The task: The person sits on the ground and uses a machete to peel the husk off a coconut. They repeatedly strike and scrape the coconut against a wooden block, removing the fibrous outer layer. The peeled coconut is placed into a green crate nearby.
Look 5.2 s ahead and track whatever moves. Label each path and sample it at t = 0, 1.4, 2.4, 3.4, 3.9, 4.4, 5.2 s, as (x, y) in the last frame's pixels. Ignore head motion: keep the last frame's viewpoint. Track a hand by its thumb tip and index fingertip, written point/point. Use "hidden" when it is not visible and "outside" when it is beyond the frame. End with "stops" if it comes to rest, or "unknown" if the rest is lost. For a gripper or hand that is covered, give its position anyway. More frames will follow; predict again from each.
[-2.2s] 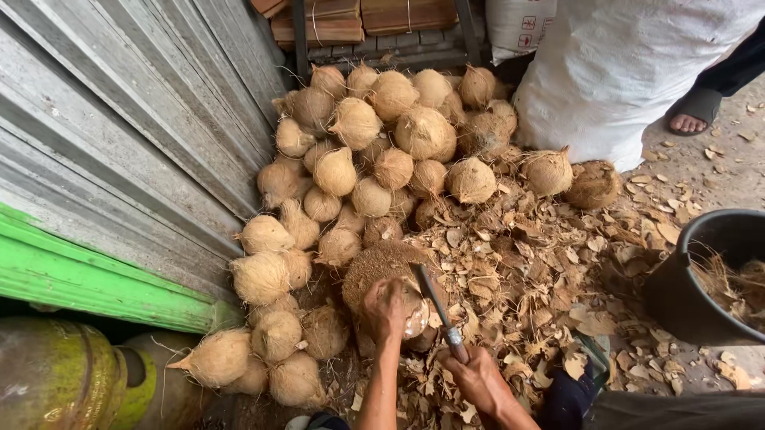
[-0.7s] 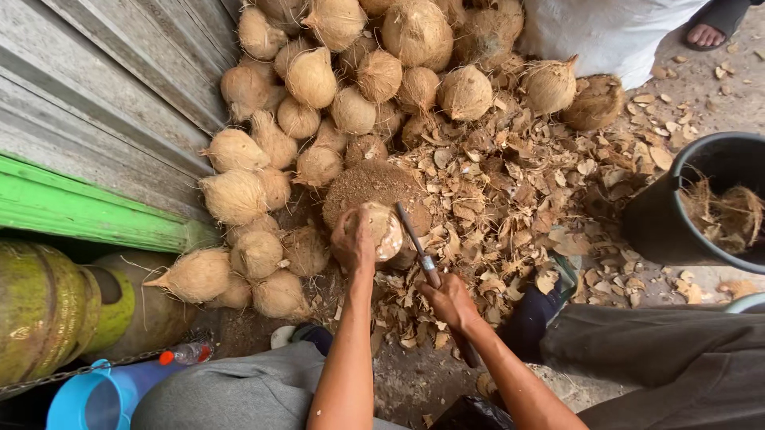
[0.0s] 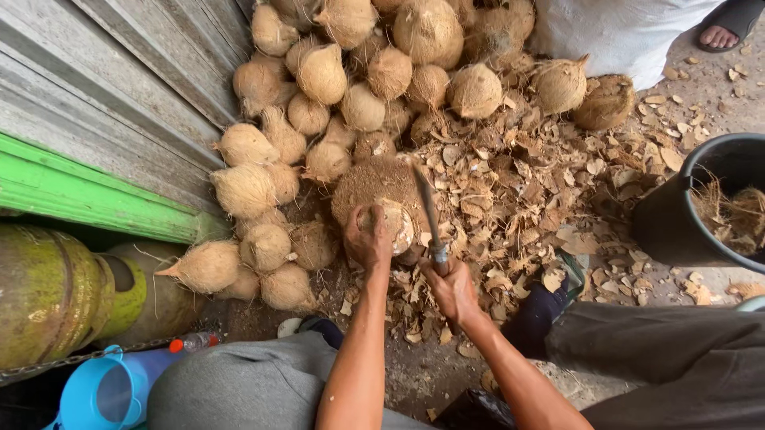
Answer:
machete with wooden handle: (438, 247) (447, 245) (439, 242) (436, 257) (435, 245) (442, 239) (441, 264)
left hand: (377, 204)/(372, 205) (376, 216)/(363, 220) (382, 220)/(367, 213) (374, 207)/(374, 208) (370, 206)/(373, 214) (371, 208)/(373, 215) (369, 217)/(360, 219)
right hand: (425, 259)/(438, 281) (437, 267)/(448, 282) (430, 268)/(439, 280) (426, 268)/(441, 285) (423, 264)/(432, 283) (431, 262)/(443, 279) (425, 276)/(435, 291)

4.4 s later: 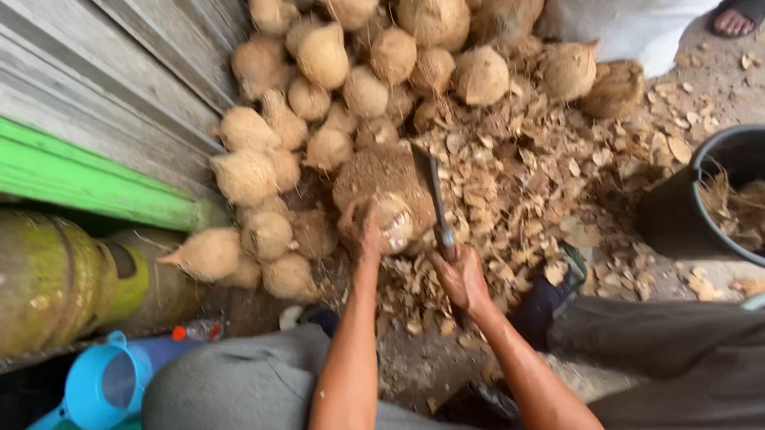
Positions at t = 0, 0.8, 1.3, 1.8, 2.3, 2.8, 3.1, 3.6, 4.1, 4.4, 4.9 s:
machete with wooden handle: (443, 233) (441, 258) (440, 250) (428, 251) (433, 256) (453, 233) (434, 256) (434, 258) (437, 253) (447, 240) (454, 245)
right hand: (432, 256)/(444, 273) (426, 269)/(436, 285) (424, 264)/(435, 278) (417, 264)/(429, 281) (421, 274)/(430, 280) (439, 249)/(443, 264) (423, 268)/(433, 280) (427, 272)/(433, 273) (424, 276)/(435, 282) (435, 264)/(453, 278) (433, 266)/(447, 285)

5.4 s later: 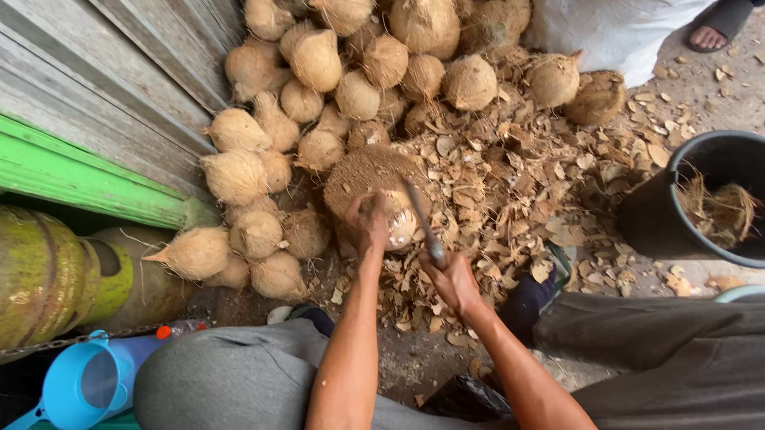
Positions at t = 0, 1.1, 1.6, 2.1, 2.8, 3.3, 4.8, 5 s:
partly peeled coconut: (388, 221) (376, 221) (370, 225) (371, 207) (369, 228) (368, 220) (374, 212) (374, 214)
machete with wooden handle: (435, 248) (426, 260) (418, 244) (431, 221) (422, 258) (429, 234) stops
left hand: (379, 190)/(380, 200) (361, 186)/(361, 197) (359, 190)/(356, 194) (355, 190)/(354, 196) (361, 189)/(356, 191) (359, 189)/(357, 195) (361, 185)/(360, 195) (362, 183)/(363, 196)
right hand: (425, 255)/(432, 273) (413, 277)/(420, 282) (407, 257)/(423, 272) (418, 250)/(428, 265) (417, 262)/(425, 269) (420, 251)/(425, 264) (414, 251)/(420, 260) (419, 251)/(427, 266)

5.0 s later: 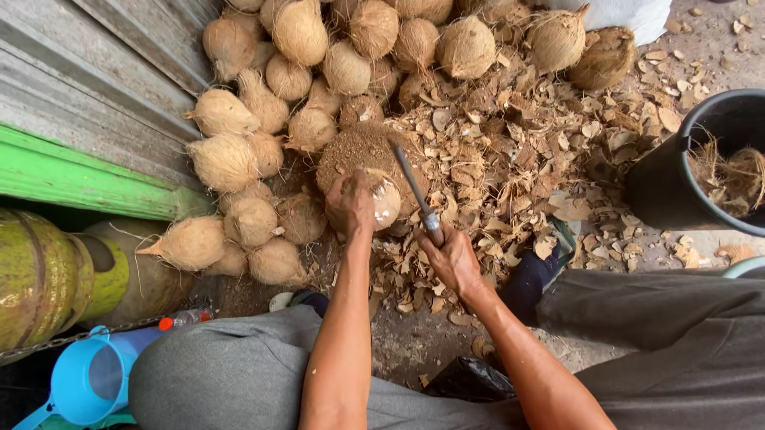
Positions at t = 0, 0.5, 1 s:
left hand: (359, 168)/(360, 180) (363, 171)/(362, 181) (349, 182)/(350, 185)

